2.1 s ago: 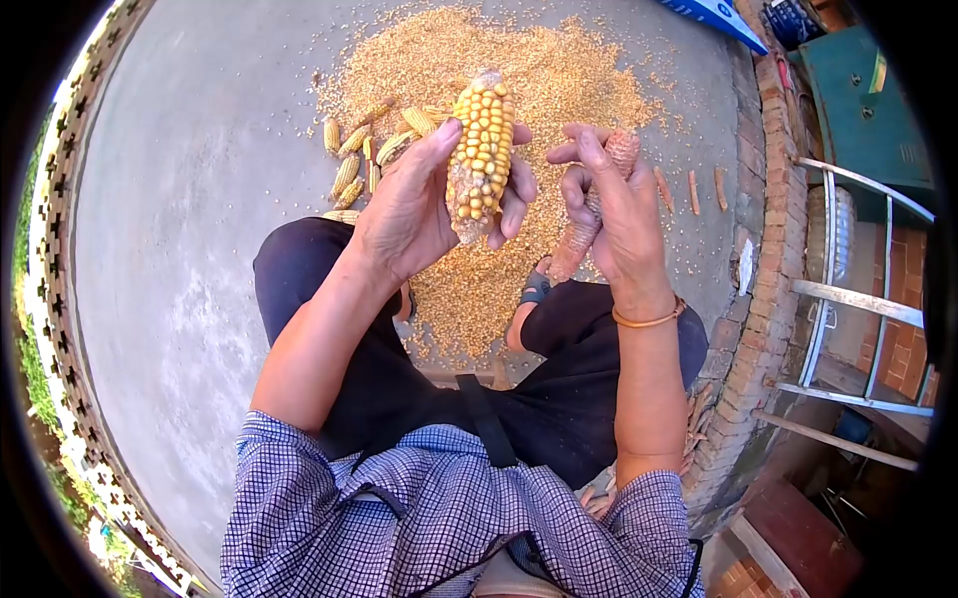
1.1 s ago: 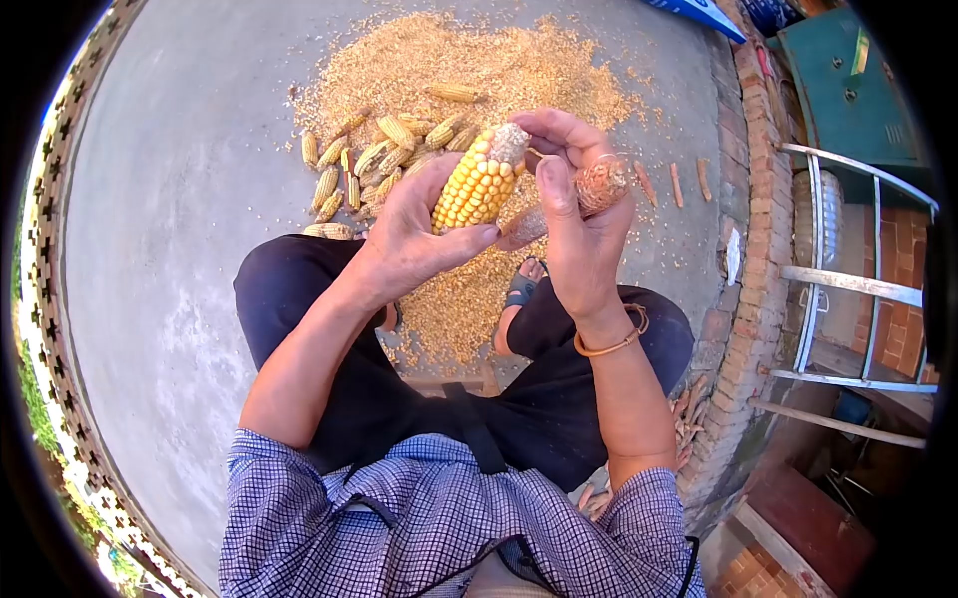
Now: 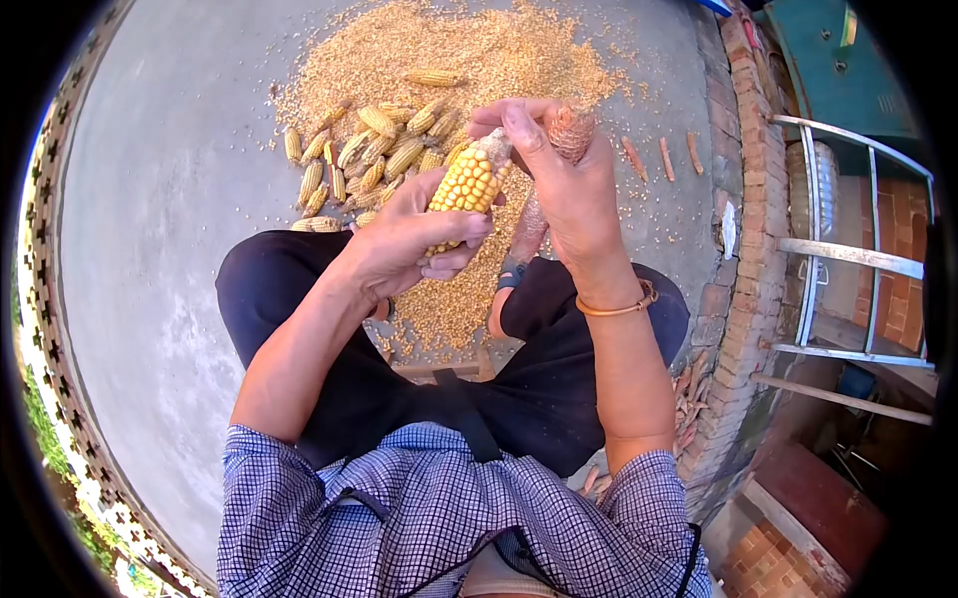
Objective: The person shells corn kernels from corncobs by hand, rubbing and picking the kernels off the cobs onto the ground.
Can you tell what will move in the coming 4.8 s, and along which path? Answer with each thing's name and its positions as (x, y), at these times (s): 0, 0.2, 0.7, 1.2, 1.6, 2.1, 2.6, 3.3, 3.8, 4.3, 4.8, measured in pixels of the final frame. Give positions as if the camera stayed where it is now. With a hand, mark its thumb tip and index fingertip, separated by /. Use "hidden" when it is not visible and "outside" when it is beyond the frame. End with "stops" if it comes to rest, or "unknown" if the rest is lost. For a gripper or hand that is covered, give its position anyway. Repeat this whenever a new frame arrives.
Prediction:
ear of yellow corn: (467, 187) (464, 195) (471, 220) (466, 199) (460, 179) (465, 179) (467, 191) (464, 186) (457, 175) (449, 232) (461, 178)
bare reddish corncob: (551, 172) (540, 165) (501, 146) (516, 167) (519, 184) (521, 139) (516, 150) (516, 153) (519, 173) (484, 161) (526, 178)
left hand: (491, 225)/(491, 194) (489, 223)/(489, 198) (491, 260)/(491, 210) (484, 234)/(470, 169) (480, 221)/(470, 165) (486, 227)/(468, 144) (474, 233)/(466, 159) (467, 222)/(458, 171) (480, 215)/(481, 195) (447, 172)/(470, 199) (438, 155)/(478, 187)
right hand: (512, 113)/(491, 118) (477, 143)/(483, 122) (462, 157)/(482, 160) (477, 133)/(482, 139) (487, 116)/(479, 119) (483, 108)/(470, 127) (477, 119)/(476, 144) (480, 124)/(476, 140) (483, 109)/(470, 110) (449, 149)/(469, 158) (479, 119)/(473, 112)

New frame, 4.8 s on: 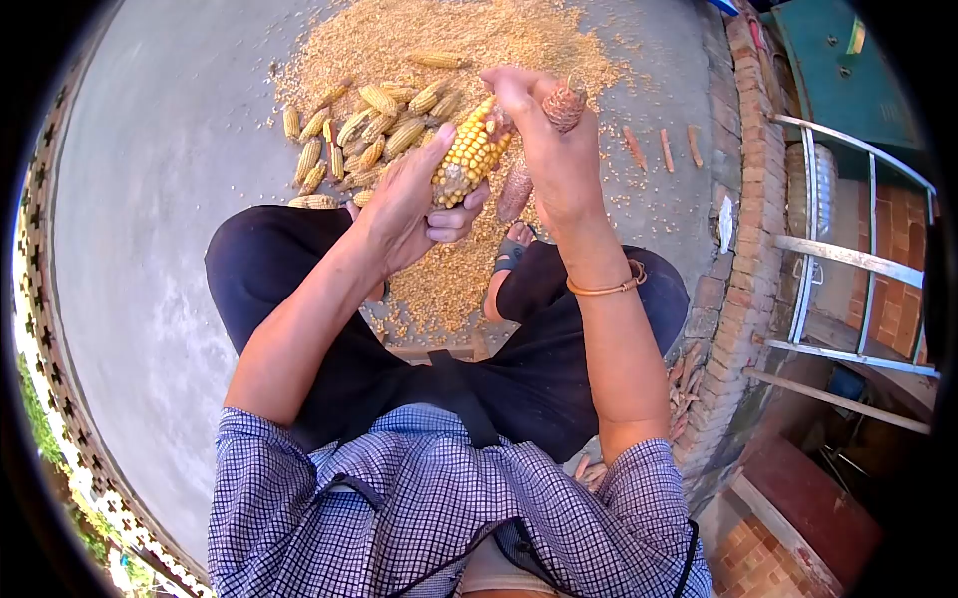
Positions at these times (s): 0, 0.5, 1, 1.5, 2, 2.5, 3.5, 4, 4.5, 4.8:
ear of yellow corn: (472, 149) (471, 177) (468, 165) (465, 153) (451, 168) (471, 150) (487, 159) (474, 150) (461, 143) (468, 143)
bare reddish corncob: (539, 152) (519, 112) (495, 128) (520, 152) (508, 147) (532, 150) (539, 149) (507, 122) (502, 159) (516, 114)
left hand: (449, 126)/(488, 160) (465, 134)/(487, 151) (476, 134)/(482, 159) (440, 124)/(487, 146) (444, 129)/(480, 168) (447, 123)/(485, 159) (469, 134)/(493, 173) (488, 139)/(494, 160) (442, 125)/(467, 150) (484, 148)/(482, 147)
right hand: (495, 91)/(488, 85) (481, 96)/(490, 99) (461, 113)/(480, 110) (491, 83)/(475, 78) (448, 121)/(471, 104) (508, 81)/(490, 74) (518, 71)/(503, 81) (467, 106)/(485, 99) (470, 94)/(477, 79) (486, 94)/(499, 86)

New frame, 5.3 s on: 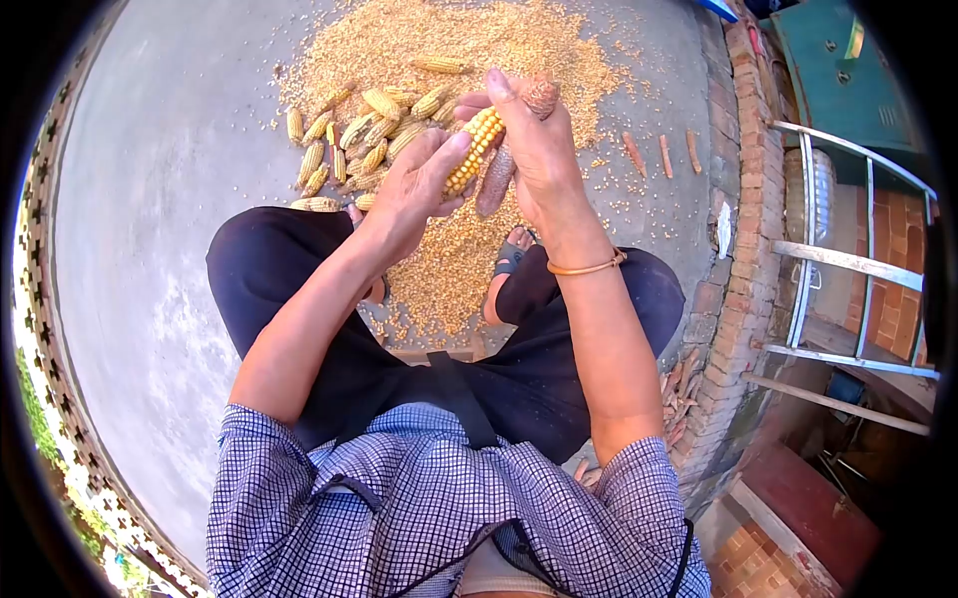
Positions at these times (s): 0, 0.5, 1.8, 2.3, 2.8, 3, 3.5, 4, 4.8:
ear of yellow corn: (476, 142) (476, 139) (473, 125) (479, 137) (478, 130) (492, 144) (460, 134) (464, 131) (453, 133)
bare reddish corncob: (512, 149) (526, 122) (507, 135) (522, 132) (514, 140) (534, 149) (497, 158) (518, 100) (499, 94)
left hand: (457, 126)/(470, 143) (484, 139)/(479, 158) (451, 122)/(444, 143) (450, 120)/(485, 165) (469, 137)/(452, 154) (490, 168)/(455, 167) (433, 119)/(462, 145) (445, 109)/(474, 148) (433, 104)/(475, 138)
right hand: (494, 75)/(478, 87) (495, 96)/(495, 90) (510, 59)/(487, 68) (503, 64)/(487, 86) (507, 66)/(484, 79) (519, 80)/(506, 93) (475, 85)/(472, 82) (480, 72)/(481, 84) (450, 72)/(497, 49)

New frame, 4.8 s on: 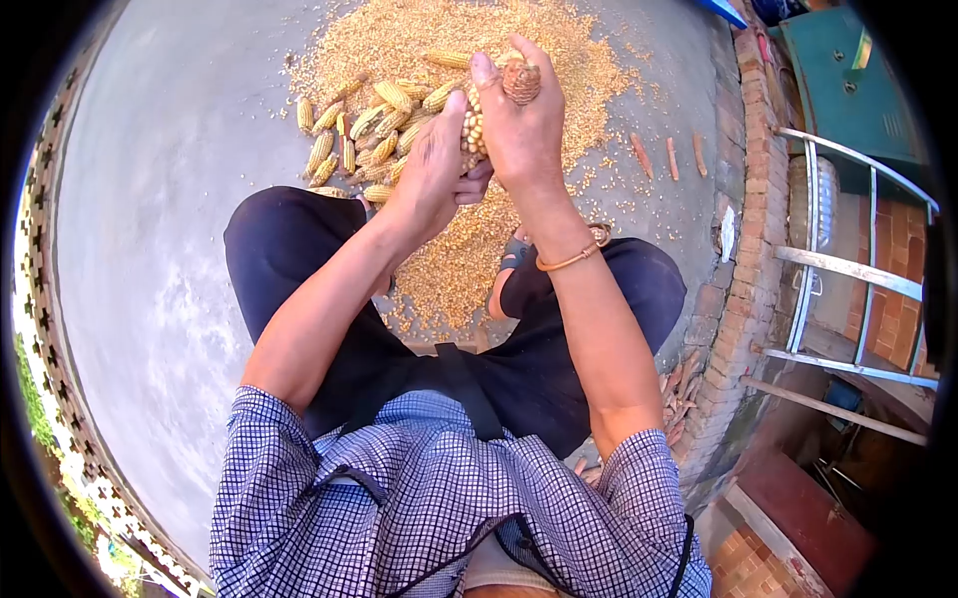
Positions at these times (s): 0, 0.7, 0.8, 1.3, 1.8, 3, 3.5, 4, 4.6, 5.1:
ear of yellow corn: (473, 123) (473, 124) (473, 124) (474, 125) (485, 140) (472, 151) (476, 158) (489, 115) (472, 118) (489, 110)
bare reddish corncob: (519, 87) (511, 100) (506, 93) (534, 120) (544, 92) (537, 105) (543, 106) (561, 129) (531, 137) (544, 114)
left hand: (455, 93)/(494, 129) (462, 113)/(489, 140) (458, 103)/(492, 137) (450, 98)/(509, 141) (472, 109)/(501, 137) (455, 111)/(495, 146) (458, 118)/(501, 150) (437, 114)/(481, 111) (434, 109)/(480, 135) (486, 143)/(489, 129)
right hand: (474, 63)/(518, 44) (469, 86)/(516, 59) (466, 75)/(510, 55) (489, 69)/(490, 72) (492, 80)/(505, 97) (488, 84)/(495, 88) (489, 88)/(496, 88) (527, 74)/(527, 55) (506, 81)/(500, 52) (503, 78)/(526, 68)

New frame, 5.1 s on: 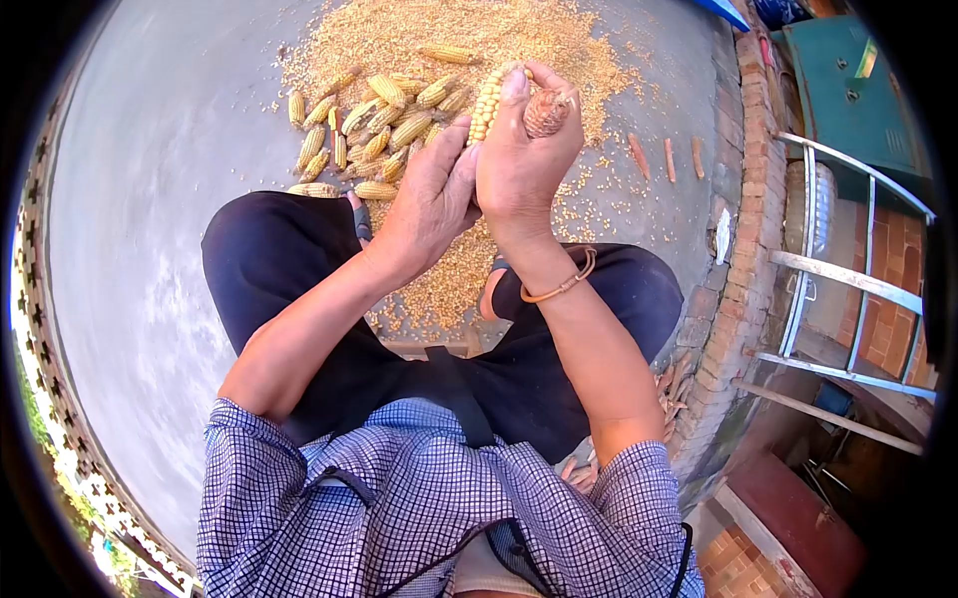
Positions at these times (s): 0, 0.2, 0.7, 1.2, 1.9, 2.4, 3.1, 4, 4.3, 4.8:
ear of yellow corn: (486, 111) (477, 114) (493, 128) (482, 128) (486, 137) (470, 130) (471, 133) (482, 145) (467, 121) (458, 115)
bare reddish corncob: (545, 117) (542, 99) (529, 148) (529, 134) (560, 98) (513, 135) (514, 133) (546, 111) (542, 122) (564, 131)
left hand: (482, 146)/(486, 130) (472, 123)/(488, 112) (490, 160)/(477, 147) (462, 129)/(490, 141) (485, 157)/(491, 170) (473, 164)/(453, 120) (463, 186)/(450, 124) (465, 163)/(487, 157) (402, 117)/(489, 153) (383, 115)/(478, 152)
right hand: (503, 77)/(528, 66) (498, 58)/(500, 60) (520, 61)/(494, 73) (528, 57)/(501, 70) (524, 65)/(503, 85) (505, 59)/(477, 79) (482, 70)/(469, 92) (517, 63)/(504, 100) (563, 49)/(514, 77) (542, 69)/(502, 85)

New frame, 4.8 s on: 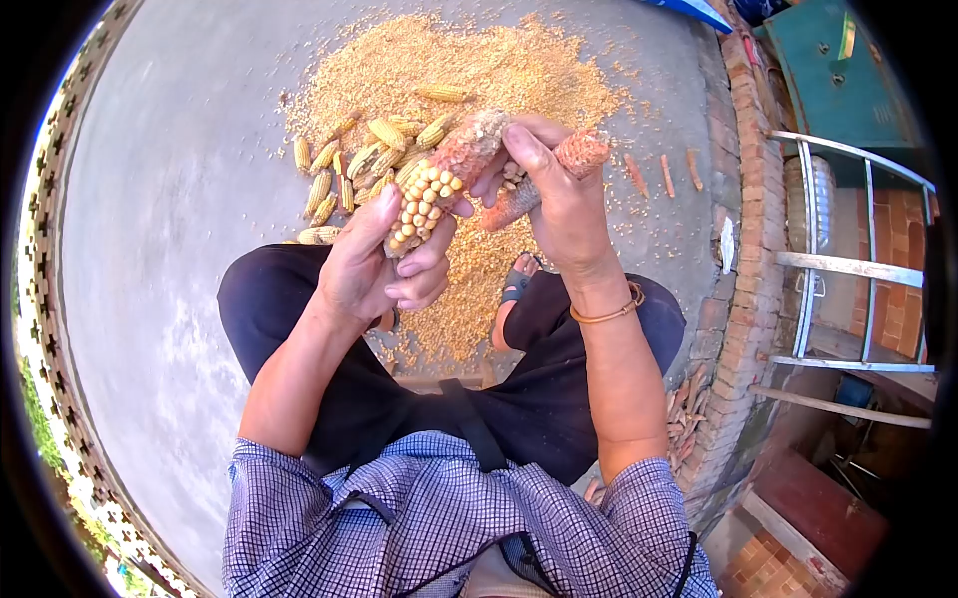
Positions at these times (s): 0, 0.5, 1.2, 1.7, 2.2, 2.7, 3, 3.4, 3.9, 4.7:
ear of yellow corn: (443, 176) (447, 184) (461, 203) (472, 191) (472, 201) (454, 222) (456, 190) (459, 216) (461, 189) (458, 197)
bare reddish corncob: (539, 182) (548, 181) (513, 169) (519, 192) (509, 191) (487, 150) (493, 194) (484, 152) (519, 185) (513, 198)
left hand: (378, 181)/(465, 207) (384, 182)/(465, 212) (473, 224)/(472, 175) (479, 225)/(469, 182) (476, 237)/(473, 186) (468, 240)/(471, 191) (464, 224)/(457, 189) (467, 232)/(464, 193) (454, 198)/(471, 190) (442, 185)/(471, 199)
right hand: (512, 128)/(480, 144) (515, 141)/(484, 139) (470, 144)/(481, 107) (481, 136)/(500, 99) (475, 131)/(487, 112) (457, 142)/(480, 131) (453, 144)/(464, 121) (451, 142)/(476, 132) (473, 139)/(471, 129) (466, 149)/(478, 165)

